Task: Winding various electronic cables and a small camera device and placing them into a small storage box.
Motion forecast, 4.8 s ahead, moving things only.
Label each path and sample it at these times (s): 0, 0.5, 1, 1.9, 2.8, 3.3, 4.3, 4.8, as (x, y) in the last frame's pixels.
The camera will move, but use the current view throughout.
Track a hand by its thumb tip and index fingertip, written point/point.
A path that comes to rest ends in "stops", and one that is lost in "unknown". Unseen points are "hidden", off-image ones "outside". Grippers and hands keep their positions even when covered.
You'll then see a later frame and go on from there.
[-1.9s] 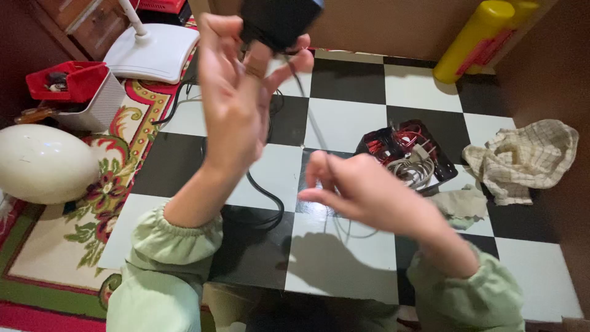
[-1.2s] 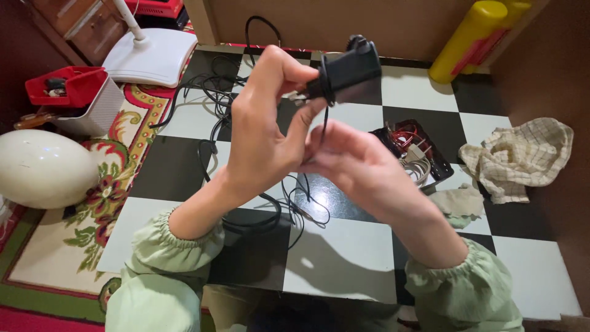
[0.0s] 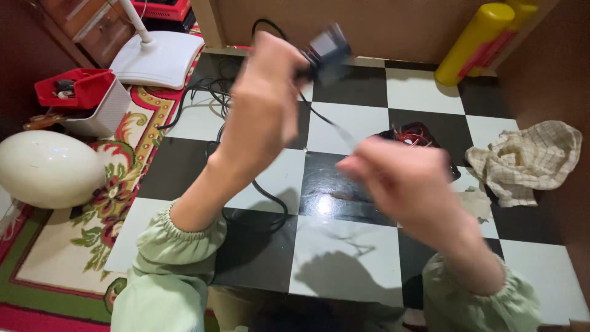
black power adapter with thin cord: (324, 55) (388, 141) (383, 120) (345, 91) (401, 160) (347, 67) (326, 56) (297, 50)
left hand: (287, 74)/(282, 58) (361, 161)/(365, 142) (359, 128)/(355, 121) (319, 103)/(315, 81) (365, 164)/(375, 139) (315, 87)/(312, 63) (303, 76)/(297, 64) (54, 82)/outside
right hand: (348, 162)/(359, 168) (443, 157)/(453, 146) (462, 204)/(451, 191) (415, 142)/(437, 135) (454, 74)/(434, 93) (366, 170)/(367, 170) (319, 203)/(311, 188) (334, 189)/(325, 180)

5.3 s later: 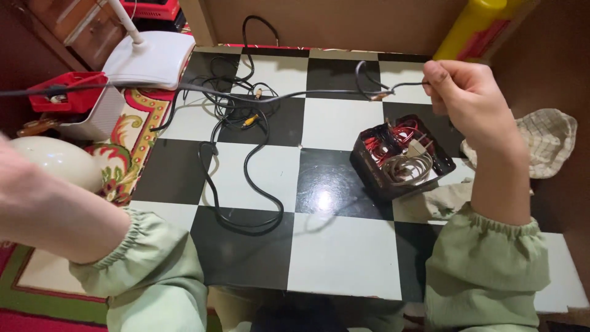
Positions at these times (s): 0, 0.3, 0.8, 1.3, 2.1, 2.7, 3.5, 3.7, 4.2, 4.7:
black power adapter with thin cord: (253, 39) (229, 35) (334, 84) (341, 71) (314, 69) (347, 107) (351, 110) (362, 119) (337, 79) (362, 127)
left hand: outside (162, 58)/(184, 34) (304, 98)/(308, 81) (299, 103)/(302, 95) (271, 87)/(274, 68) (320, 106)/(320, 96) (325, 119)/(322, 106) (338, 120)/(335, 117) (316, 88)/(318, 81) (326, 115)/(340, 101)
right hand: (430, 66)/(431, 95) (460, 60)/(448, 92) (376, 140)/(387, 136) (308, 175)/(312, 174) (337, 135)/(340, 129) (353, 138)/(351, 102) (367, 141)/(367, 107) (364, 163)/(353, 107) (344, 129)/(328, 142) (383, 129)/(392, 129)

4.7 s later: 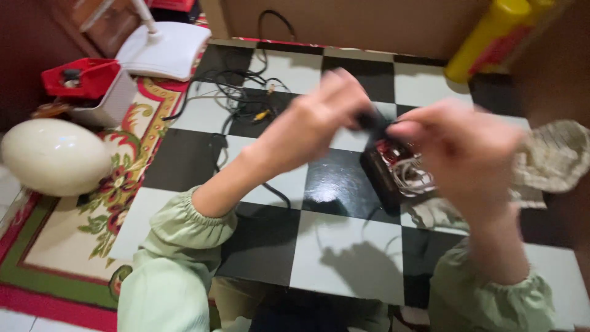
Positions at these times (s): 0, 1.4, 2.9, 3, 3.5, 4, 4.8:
black power adapter with thin cord: (373, 123) (319, 46) (388, 158) (395, 167) (333, 62) (385, 116) (385, 142)
left hand: (337, 110)/(353, 96) (299, 57)/(297, 43) (346, 146)/(364, 136) (358, 160)/(368, 145) (308, 75)/(301, 57) (342, 127)/(361, 110) (386, 169)/(393, 137)
right hand: (395, 125)/(404, 126) (319, 188)/(312, 179) (443, 97)/(444, 96) (422, 99)/(414, 102) (336, 152)/(323, 124) (431, 86)/(436, 78) (407, 102)/(406, 66)

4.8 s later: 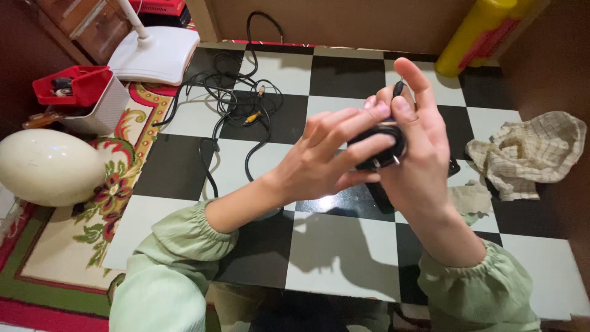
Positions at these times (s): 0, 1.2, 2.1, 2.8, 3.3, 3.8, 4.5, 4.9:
black power adapter with thin cord: (378, 144) (355, 138) (353, 147) (356, 153) (355, 140) (350, 128) (345, 113) (330, 91)
left hand: (379, 171)/(385, 138) (357, 177)/(360, 110) (351, 182)/(358, 124) (349, 181)/(360, 134) (345, 167)/(362, 131) (335, 151)/(365, 115) (333, 129)/(354, 110) (324, 112)/(334, 87)
right hand: (398, 103)/(397, 67) (398, 139)/(389, 125) (383, 167)/(382, 144) (388, 146)/(380, 143) (383, 140)/(372, 130) (380, 134)/(381, 118) (402, 107)/(386, 99) (342, 147)/(336, 127)

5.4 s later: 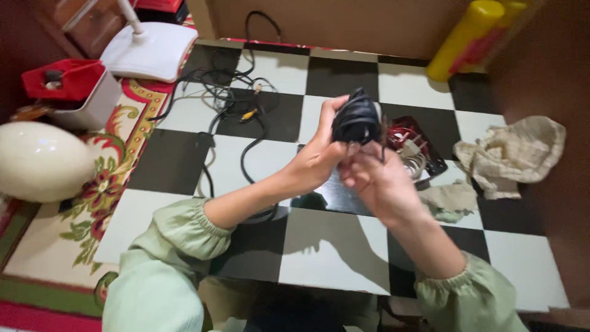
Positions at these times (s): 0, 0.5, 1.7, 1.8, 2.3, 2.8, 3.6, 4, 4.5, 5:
black power adapter with thin cord: (357, 118) (363, 127) (376, 177) (368, 165) (365, 157) (354, 148) (356, 149) (366, 147) (388, 127) (386, 137)
left hand: (348, 141)/(351, 101) (366, 156)/(359, 116) (383, 197)/(383, 157) (377, 179)/(376, 152) (362, 158)/(363, 144) (351, 148)/(350, 132) (342, 134)/(350, 140) (354, 133)/(357, 138) (393, 143)/(375, 112) (384, 153)/(365, 109)
right hand: (360, 152)/(350, 152) (376, 220)/(366, 218) (391, 146)/(391, 138) (389, 153)/(385, 137) (385, 174)/(383, 162) (372, 161)/(374, 143) (376, 143)/(378, 137) (421, 133)/(411, 121) (421, 140)/(419, 134) (417, 144)/(418, 133)

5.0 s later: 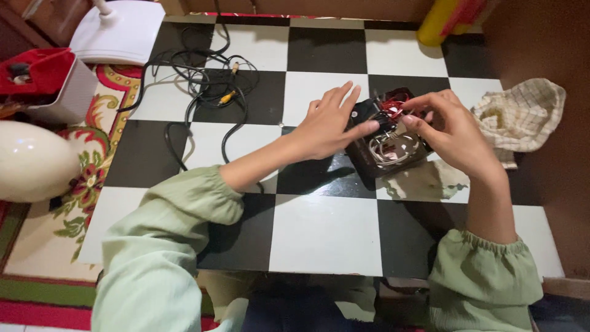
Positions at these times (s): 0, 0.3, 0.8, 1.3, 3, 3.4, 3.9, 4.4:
black power adapter with thin cord: (369, 116) (275, 121) stops
small black storage box: (389, 136) (385, 143) (320, 130) (301, 143) stops
thick black cable: (214, 136) (214, 136) (231, 149) (285, 57) (356, 38) (348, 89) (347, 94) (352, 110)
left hand: (371, 132)/(350, 85) (262, 134)/(246, 89) (256, 178)/(245, 145) (289, 33)/(287, 36) (328, 62)/(316, 60) (351, 108)/(350, 101) (338, 106)/(344, 59) outside/(314, 27)
right hand: (405, 121)/(406, 109) (425, 118)/(434, 111) (361, 119)/(363, 112) (307, 104)/(300, 74) outside (355, 13)/(348, 4) outside outside/(417, 19)

